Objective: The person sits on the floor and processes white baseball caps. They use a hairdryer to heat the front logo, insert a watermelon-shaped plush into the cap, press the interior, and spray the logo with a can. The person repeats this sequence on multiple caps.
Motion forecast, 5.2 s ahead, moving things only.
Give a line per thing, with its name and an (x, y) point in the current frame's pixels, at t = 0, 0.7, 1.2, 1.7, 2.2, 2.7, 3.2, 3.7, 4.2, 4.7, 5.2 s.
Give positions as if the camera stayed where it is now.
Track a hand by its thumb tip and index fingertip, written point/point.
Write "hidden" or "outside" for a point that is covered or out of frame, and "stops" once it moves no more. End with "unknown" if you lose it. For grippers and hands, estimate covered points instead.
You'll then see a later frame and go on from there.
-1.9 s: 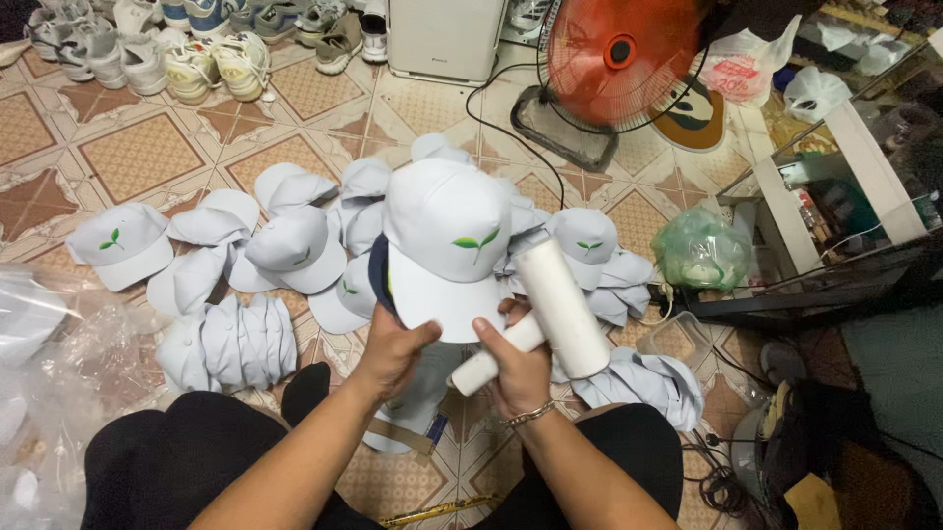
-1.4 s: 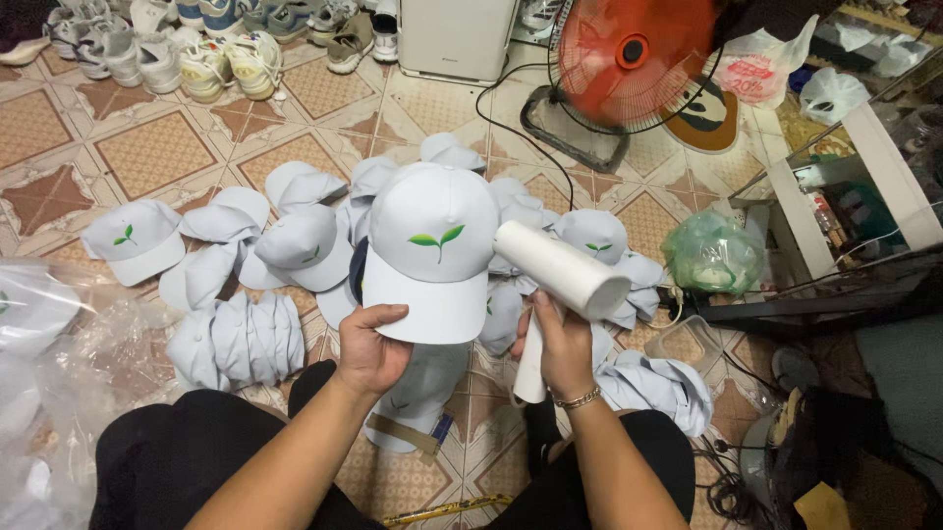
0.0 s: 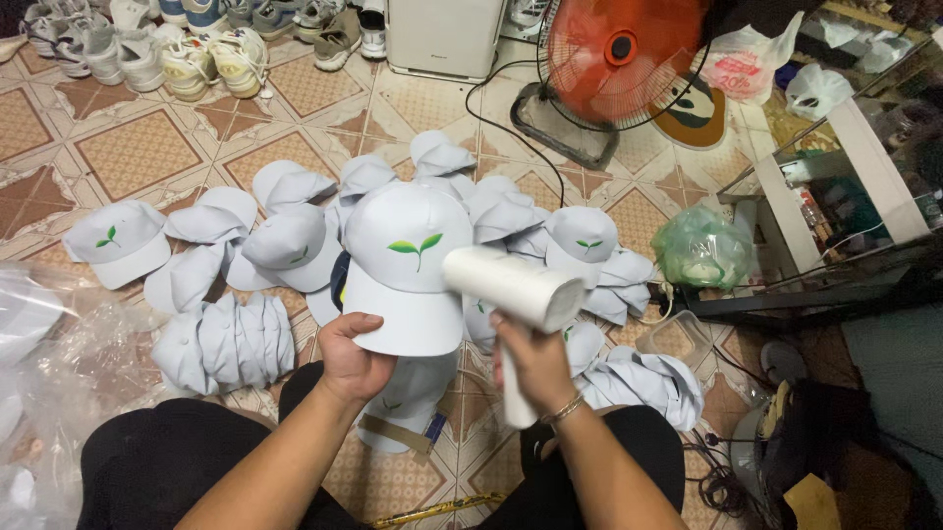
white cap with green sprout logo: (407, 265) (405, 267) (417, 272) (423, 282) (424, 282) (419, 288) (424, 291) (430, 291) (421, 274) (362, 279) (381, 285)
white handheld steamer dryer: (513, 297) (525, 287) (489, 304) (506, 286) (503, 292) (484, 311) (519, 281) (534, 275) (561, 273) (489, 401) (485, 462)
navy and yellow cloth: (340, 280) (338, 281) (391, 285) (398, 286) (396, 286) (397, 290) (390, 288) (382, 286) (346, 267) (289, 292) (311, 291)
left hand: (372, 317)/(399, 282) (384, 311)/(386, 277) (417, 337)/(403, 287) (421, 343)/(409, 293) (420, 342)/(410, 293) (414, 348)/(410, 300) (413, 346)/(406, 294) (406, 347)/(406, 301) (380, 325)/(370, 282) (324, 300)/(332, 283) (349, 301)/(359, 288)
right hand: (490, 319)/(491, 320) (503, 308)/(507, 314) (475, 337)/(481, 303) (489, 321)/(495, 309) (485, 322)/(493, 304) (481, 348)/(481, 299) (505, 317)/(514, 304) (522, 306)/(528, 302) (544, 297)/(554, 305) (493, 421)/(501, 410) (477, 509)/(488, 481)

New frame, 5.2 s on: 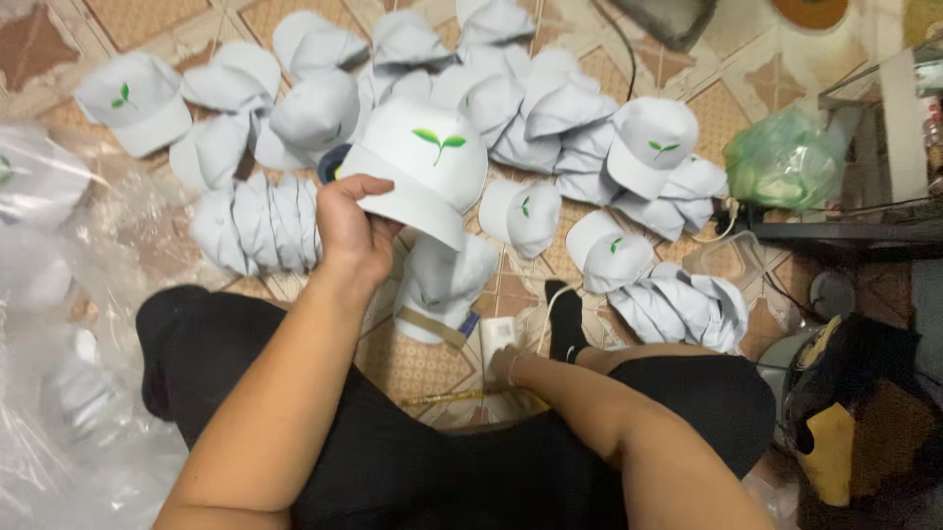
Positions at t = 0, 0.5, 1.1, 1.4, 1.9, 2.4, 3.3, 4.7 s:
white cap with green sprout logo: (415, 165) (469, 233) (489, 511) (485, 529) (597, 464) (498, 508) (475, 217) (446, 174)
watermelon plush toy: hidden hidden (316, 503) (292, 489) outside outside stops
navy and yellow cloth: (333, 163) (374, 261) (445, 495) (428, 478) outside outside (476, 460) (476, 460)
light green cloth: hidden hidden hidden (448, 492) (524, 411) (370, 392) (358, 390) (358, 390)
brown cardboard strip: (432, 327) hidden hidden hidden hidden hidden hidden (591, 314)
left hand: (378, 181)/(389, 166) (500, 350)/(455, 271) outside/(448, 491) (466, 527)/(417, 491) outside/(332, 522) outside/(523, 467) (545, 347)/(528, 303) (441, 257)/(440, 248)
right hand: (489, 391)/(501, 367) (534, 378)/(578, 340) (549, 483)/(527, 462) (541, 513)/(531, 488) (699, 499)/(693, 467) outside (563, 316)/(554, 294) (601, 294)/(597, 275)

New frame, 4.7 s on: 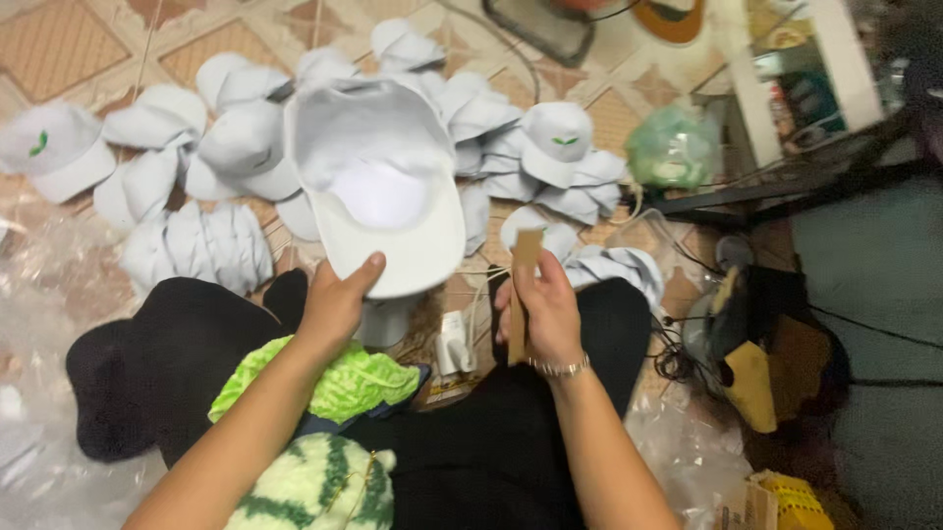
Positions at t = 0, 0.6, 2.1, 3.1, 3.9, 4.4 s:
white cap with green sprout logo: (376, 184) (496, 376) (479, 375) stops
brown cardboard strip: (522, 294) (510, 360) (465, 391) (455, 380) (445, 394) (447, 388)
left hand: (379, 256)/(379, 251) (434, 419)/(438, 359) (431, 419)/(441, 367) (438, 404)/(432, 378) (435, 378)/(417, 319) (437, 374)/(432, 346)
right hand: (522, 271)/(517, 256) (532, 382)/(521, 365) (463, 391)/(456, 377) (461, 438)/(469, 404) (450, 443)/(449, 412) (453, 432)/(465, 418)

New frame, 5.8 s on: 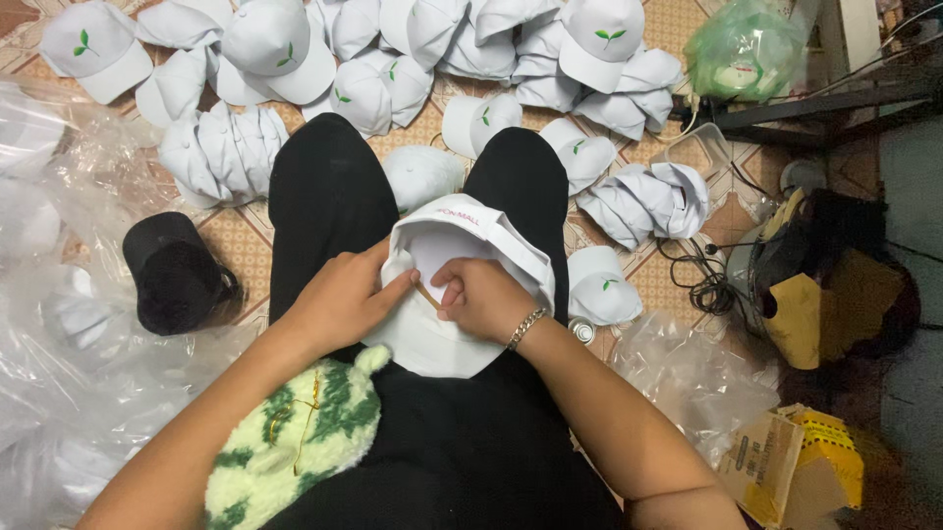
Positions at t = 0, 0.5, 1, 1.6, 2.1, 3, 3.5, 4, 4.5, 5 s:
white cap with green sprout logo: (461, 283) (451, 278) (424, 257) (407, 276) (414, 288) (421, 269) (420, 279) (379, 278) (415, 320) (432, 298)
brown cardboard strip: (427, 294) (411, 284) (418, 277) (406, 288) hidden hidden hidden hidden hidden hidden
left hand: (412, 279)/(409, 255) (394, 268)/(397, 242) (376, 271)/(365, 242) (331, 276)/(340, 218) (349, 295)/(376, 253) (405, 295)/(417, 257) (412, 299)/(450, 240) (430, 308)/(422, 269) (330, 243)/(390, 244) (332, 221)/(402, 225)
right hand: (439, 314)/(436, 290) (429, 317)/(427, 302) (481, 239)/(503, 204) (494, 267)/(463, 250) (501, 277)/(462, 282) (431, 320)/(427, 283) (464, 279)/(492, 242) (426, 346)/(453, 288) (536, 272)/(485, 241) (525, 257)/(458, 243)

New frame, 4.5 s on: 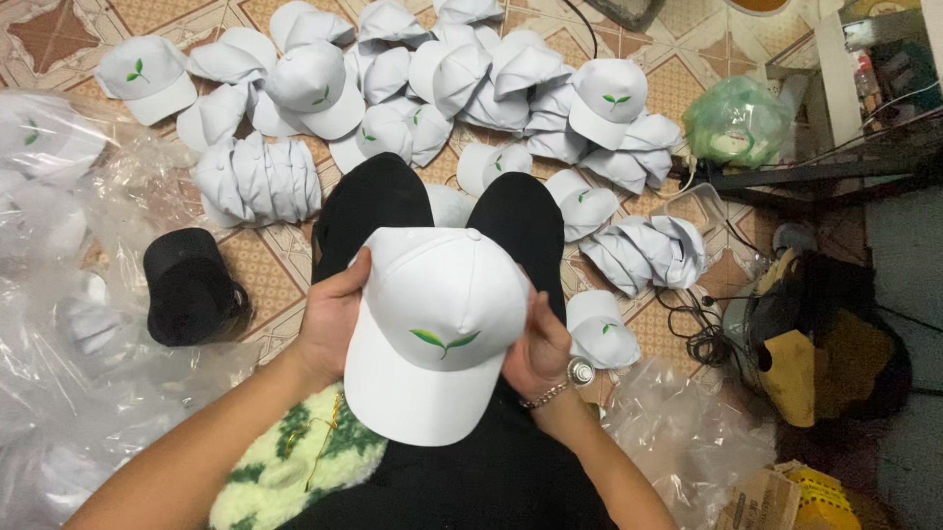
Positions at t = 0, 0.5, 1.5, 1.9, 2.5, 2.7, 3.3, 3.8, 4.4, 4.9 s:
white cap with green sprout logo: (435, 327) (449, 309) (485, 309) (719, 329) (678, 323) (675, 331) (678, 338) hidden hidden hidden
white cap with green sprout logo: (448, 206) (448, 206) (448, 206) (448, 206) (448, 206) (448, 206) (448, 206) (448, 206) (414, 238) (410, 247)
left hand: (365, 250)/(419, 255) (368, 232)/(428, 240) (440, 249)/(470, 253) (399, 234)/(405, 215) (333, 304)/(350, 280) (337, 298)/(346, 293) (394, 276)/(406, 253) (417, 105)/(426, 92) (324, 111)/(321, 97) (382, 123)/(378, 111)
right hand: (548, 290)/(502, 261) (538, 278)/(476, 262) (591, 305)/(557, 285) (760, 368)/(750, 345) (713, 342)/(701, 328) (705, 344)/(699, 358) (699, 357)/(695, 364) (730, 218)/(743, 207) (409, 256)/(416, 217) (416, 267)/(422, 228)

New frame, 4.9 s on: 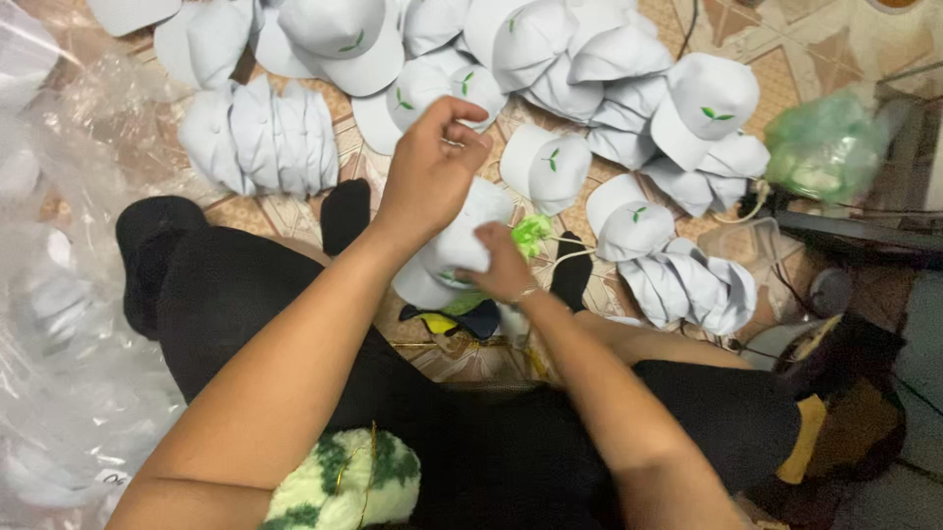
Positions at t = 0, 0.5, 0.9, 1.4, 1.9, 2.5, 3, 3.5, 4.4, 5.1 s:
watermelon plush toy: (346, 480) (346, 480) (346, 480) (346, 480) (346, 480) (346, 480) (360, 482) (496, 333) (488, 340) (493, 319)
white cap with green sprout logo: (454, 250) (594, 203) (503, 134) (566, 176) (578, 172) (519, 98) (551, 67) (457, 484) (451, 442) (448, 434)
left hand: (486, 146)/(479, 120) (549, 233)/(568, 214) (496, 156)/(520, 161) (462, 189)/(491, 116) (454, 131)/(427, 90) (489, 169)/(483, 149) (481, 205)/(441, 129) (421, 491)/(424, 456) (400, 459)/(402, 394) (405, 446)/(403, 374)
right hand: (458, 273)/(472, 232) (643, 220)/(685, 158) (519, 230)/(534, 197) (642, 213)/(641, 193) (672, 203)/(675, 193) (511, 280)/(535, 243) outside (585, 385)/(602, 343) (468, 443)/(494, 401) (487, 477)/(484, 433)

